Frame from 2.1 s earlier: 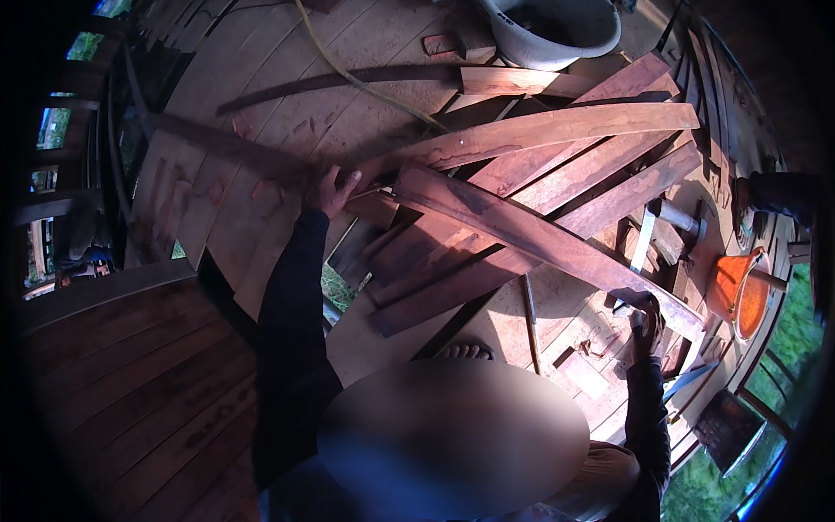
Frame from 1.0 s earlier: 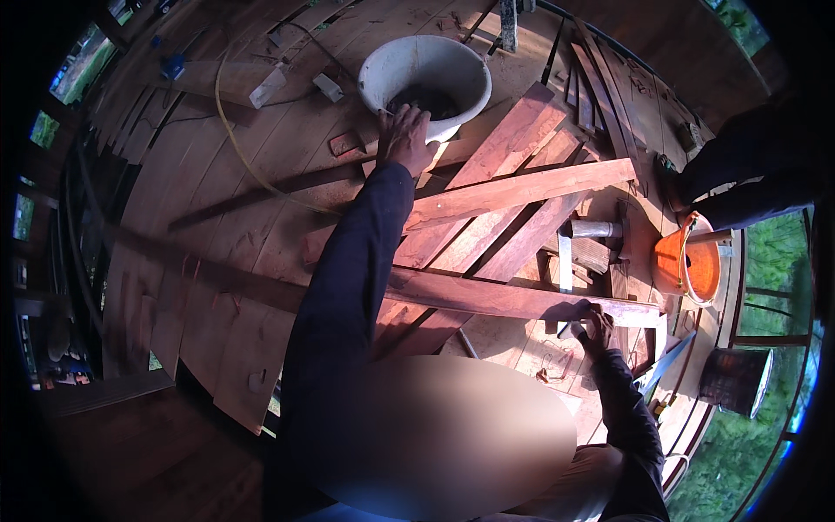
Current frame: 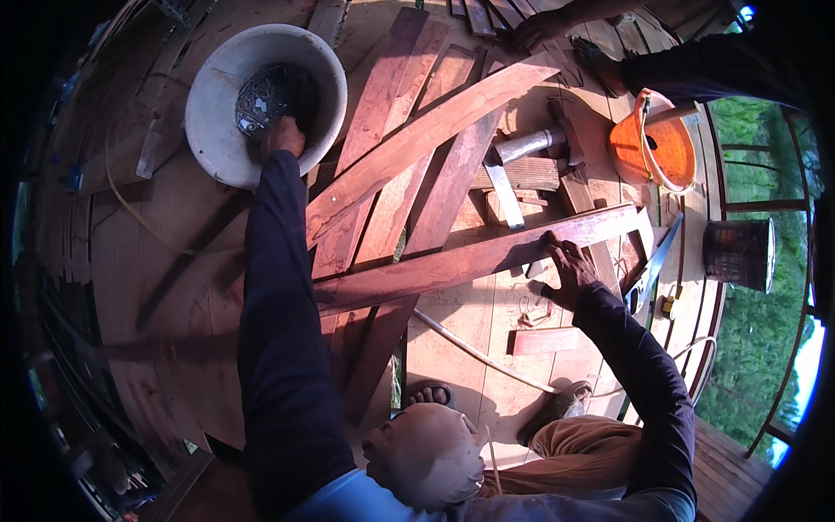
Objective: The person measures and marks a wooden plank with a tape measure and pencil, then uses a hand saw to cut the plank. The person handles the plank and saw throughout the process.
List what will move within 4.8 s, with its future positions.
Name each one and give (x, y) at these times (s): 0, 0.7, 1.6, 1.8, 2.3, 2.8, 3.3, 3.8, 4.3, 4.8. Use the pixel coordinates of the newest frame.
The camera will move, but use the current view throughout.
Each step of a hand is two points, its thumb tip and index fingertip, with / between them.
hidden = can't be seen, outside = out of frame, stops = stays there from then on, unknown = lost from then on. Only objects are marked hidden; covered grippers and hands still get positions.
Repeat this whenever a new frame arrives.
dark reddish wooden plank: (463, 264) (468, 247) (545, 241) (512, 236) (498, 230) (491, 232) (492, 233) (512, 235) (506, 236) (505, 242)
grooved wooden board: (583, 209) (583, 209) (583, 209) (583, 209) (589, 238) (580, 244) (579, 249) stops
green pencil: hidden (269, 70) (641, 261) (635, 280) (621, 282) (607, 284) (592, 286) (613, 289) hidden hidden
left hand: (293, 130)/(291, 125) (242, 75)/(249, 70) (520, 271)/(533, 222) (489, 264)/(492, 215) (491, 259)/(485, 224) (487, 257)/(483, 226) (491, 261)/(491, 217) (468, 266)/(467, 220) (457, 268)/(456, 223) (468, 272)/(460, 230)
right hand: (537, 285)/(547, 244) (543, 276)/(544, 247) (643, 261)/(647, 247) (633, 275)/(628, 271) (585, 301)/(606, 282) (567, 310)/(590, 289) (592, 289)/(598, 274) (612, 282)/(612, 282) (657, 291)/(659, 297) (658, 297)/(661, 301)

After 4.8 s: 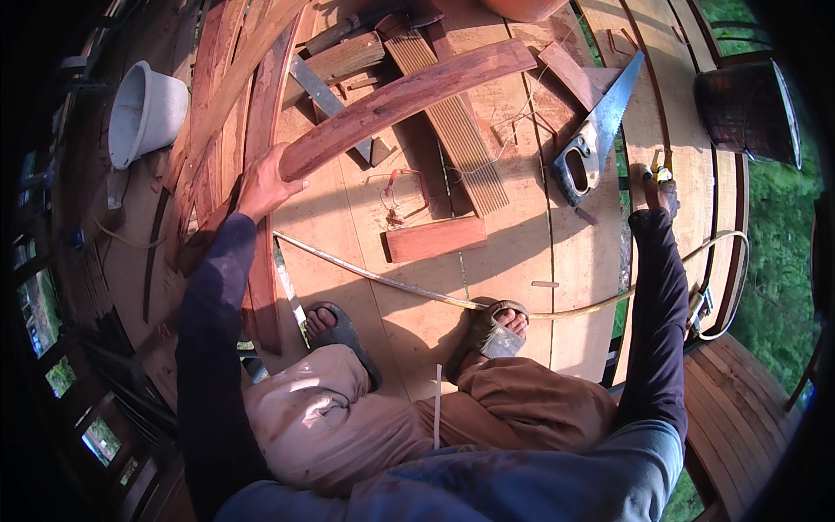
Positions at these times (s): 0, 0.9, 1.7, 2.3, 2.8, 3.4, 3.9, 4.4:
green pencil: hidden hidden (465, 167) (453, 183) (362, 198) hidden hidden hidden
yellow and black tape measure: (663, 180) (611, 116) (428, 133) (407, 161) (303, 212) (310, 218) (367, 140) (385, 126)
left hand: (305, 181)/(288, 144) (182, 249)/(176, 252) (184, 256)/(194, 253) (187, 257)/(195, 252) (196, 217)/(198, 205) (209, 228)/(209, 221) (192, 258)/(189, 255) (197, 255)/(199, 255)
right hand: (643, 171)/(652, 178) (637, 115)/(616, 94) (464, 108)/(442, 92) (423, 125)/(421, 115) (335, 206)/(331, 174) (352, 225)/(339, 197) (408, 130)/(367, 111) (422, 123)/(382, 100)

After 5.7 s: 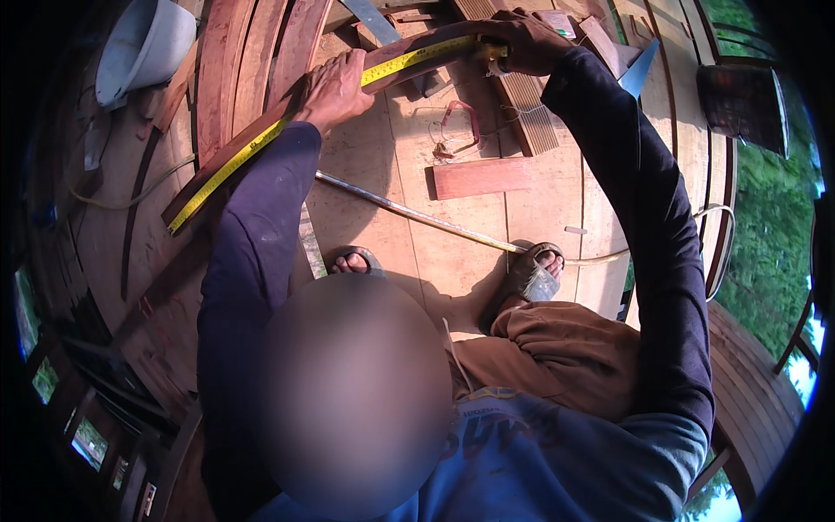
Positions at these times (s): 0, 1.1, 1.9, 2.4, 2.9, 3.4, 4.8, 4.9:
green pencil: hidden hidden hidden (573, 80) (521, 64) (483, 45) (481, 103) (483, 109)
yellow and black tape measure: (493, 50) (570, 48) (562, 60) (551, 69) stops
left hand: (363, 89)/(358, 59) (354, 89)/(338, 79) (396, 74)/(391, 51) (398, 75)/(395, 52) (397, 77)/(395, 52) (386, 79)/(391, 57) (398, 73)/(392, 55) (397, 76)/(393, 57)
right hand: (500, 61)/(466, 26) (575, 64)/(562, 25) (557, 79)/(564, 41) (566, 75)/(582, 40) (553, 38)/(535, 41) (454, 60)/(444, 37) (460, 102)/(455, 80) (463, 112)/(461, 90)

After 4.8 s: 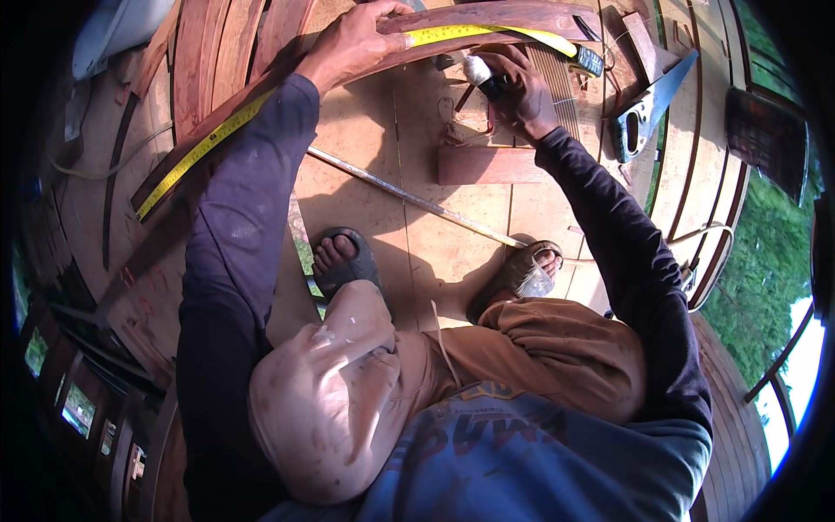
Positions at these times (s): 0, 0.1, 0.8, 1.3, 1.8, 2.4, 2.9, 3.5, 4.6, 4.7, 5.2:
green pencil: (502, 84) (503, 89) (517, 33) (508, 30) (502, 33) (505, 37) (502, 37) hidden (597, 67) (608, 77) (491, 130)
yellow and black tape measure: (586, 60) (587, 60) (586, 61) (582, 61) (581, 61) (582, 62) (584, 63) (586, 64) (588, 74) (592, 82) (473, 146)
left hand: (410, 38)/(405, 16) (408, 41)/(405, 18) (413, 37)/(409, 21) (406, 39)/(408, 20) (403, 39)/(407, 19) (405, 38)/(410, 18) (403, 38)/(409, 16) (401, 40)/(410, 17) (408, 71)/(405, 64) (411, 80)/(408, 75) (429, 154)/(425, 140)
right hand: (478, 79)/(476, 53) (480, 89)/(480, 64) (460, 34)/(460, 33) (451, 36)/(454, 28) (446, 33)/(454, 33) (452, 35)/(457, 37) (447, 36)/(450, 33) (468, 30)/(465, 28) (583, 60)/(586, 54) (593, 70)/(594, 59) (479, 138)/(483, 109)

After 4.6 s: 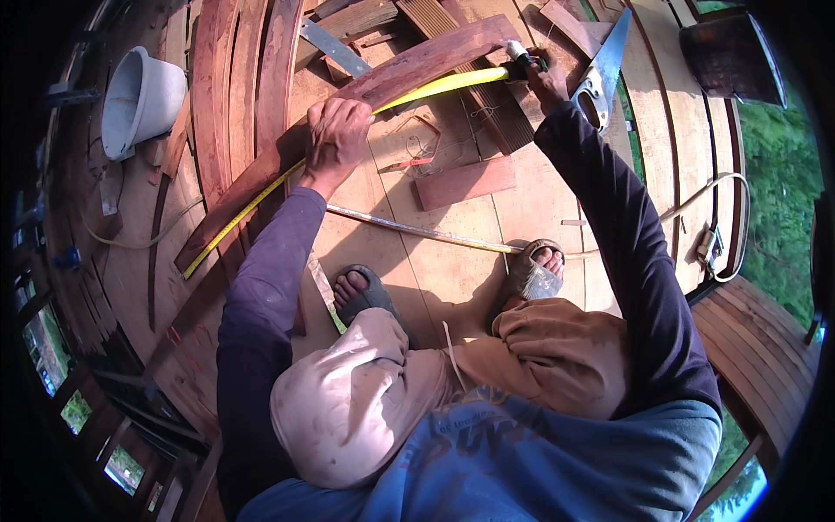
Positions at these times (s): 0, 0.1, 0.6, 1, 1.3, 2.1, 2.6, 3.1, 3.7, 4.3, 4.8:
dark reddish wooden plank: (326, 111) (326, 111) (326, 111) (326, 111) (326, 111) (326, 111) (326, 111) (326, 111) (319, 128) stops
green pencil: (539, 63) (547, 67) (455, 148) (453, 169) (449, 177) (447, 188) (440, 136) (429, 129) (491, 161) (501, 186) (484, 183)
yellow and black tape measure: (519, 70) (521, 75) (435, 163) (442, 188) (441, 195) (426, 202) (444, 219) (437, 218) stops
metal try square: (339, 52) (339, 52) (339, 52) (339, 52) (339, 52) (339, 52) (339, 52) (339, 52) (412, 122) (423, 131) (416, 131)
left hand: (369, 119)/(365, 114) (372, 125)/(368, 122) (401, 180)/(395, 168) (400, 221)/(398, 205) (403, 221)/(399, 208) (406, 219)/(403, 205) (417, 228)/(413, 211) (411, 209)/(406, 182) (354, 132)/(339, 89) (365, 129)/(339, 83) (362, 122)/(334, 78)
right hand: (523, 62)/(526, 55) (531, 66)/(530, 56) (446, 158)/(444, 133) (442, 178)/(445, 158) (445, 186)/(444, 169) (437, 192)/(433, 168) (423, 125)/(423, 99) (409, 126)/(402, 109) (468, 168)/(471, 150) (490, 177)/(484, 164) (476, 169)/(464, 153)

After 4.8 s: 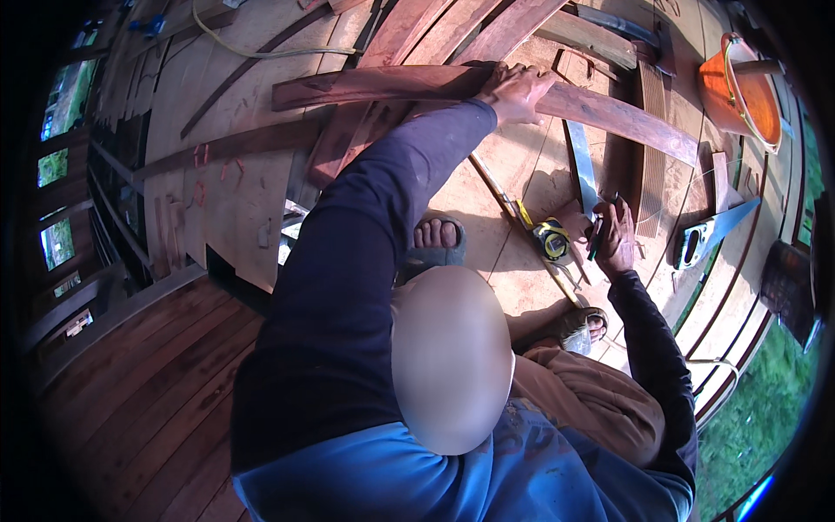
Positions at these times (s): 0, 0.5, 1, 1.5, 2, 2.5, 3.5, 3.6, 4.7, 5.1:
dark reddish wooden plank: (502, 89) (511, 88) (537, 93) stops
green pencil: (596, 241) (590, 217) (614, 264) (621, 186) (599, 168) (596, 161) (596, 155) (597, 155) (614, 179) (654, 198)
metal try square: (582, 163) (578, 160) (587, 181) (557, 110) (570, 85) (576, 93) (573, 87) (574, 87) (581, 69) (581, 69)
left hand: (544, 118)/(552, 68) (537, 122)/(554, 70) (565, 179)/(551, 172) (595, 91)/(583, 110) (602, 76)/(578, 65) (557, 149)/(584, 91) (558, 146)/(588, 98) stops
right hand: (597, 226)/(601, 209) (575, 214)/(586, 202) (588, 263)/(586, 250) (602, 172)/(581, 156) (581, 153)/(575, 148) (576, 152)/(579, 144) (574, 144)/(576, 141) (576, 142)/(576, 141) (605, 162)/(591, 150) (635, 166)/(626, 157)

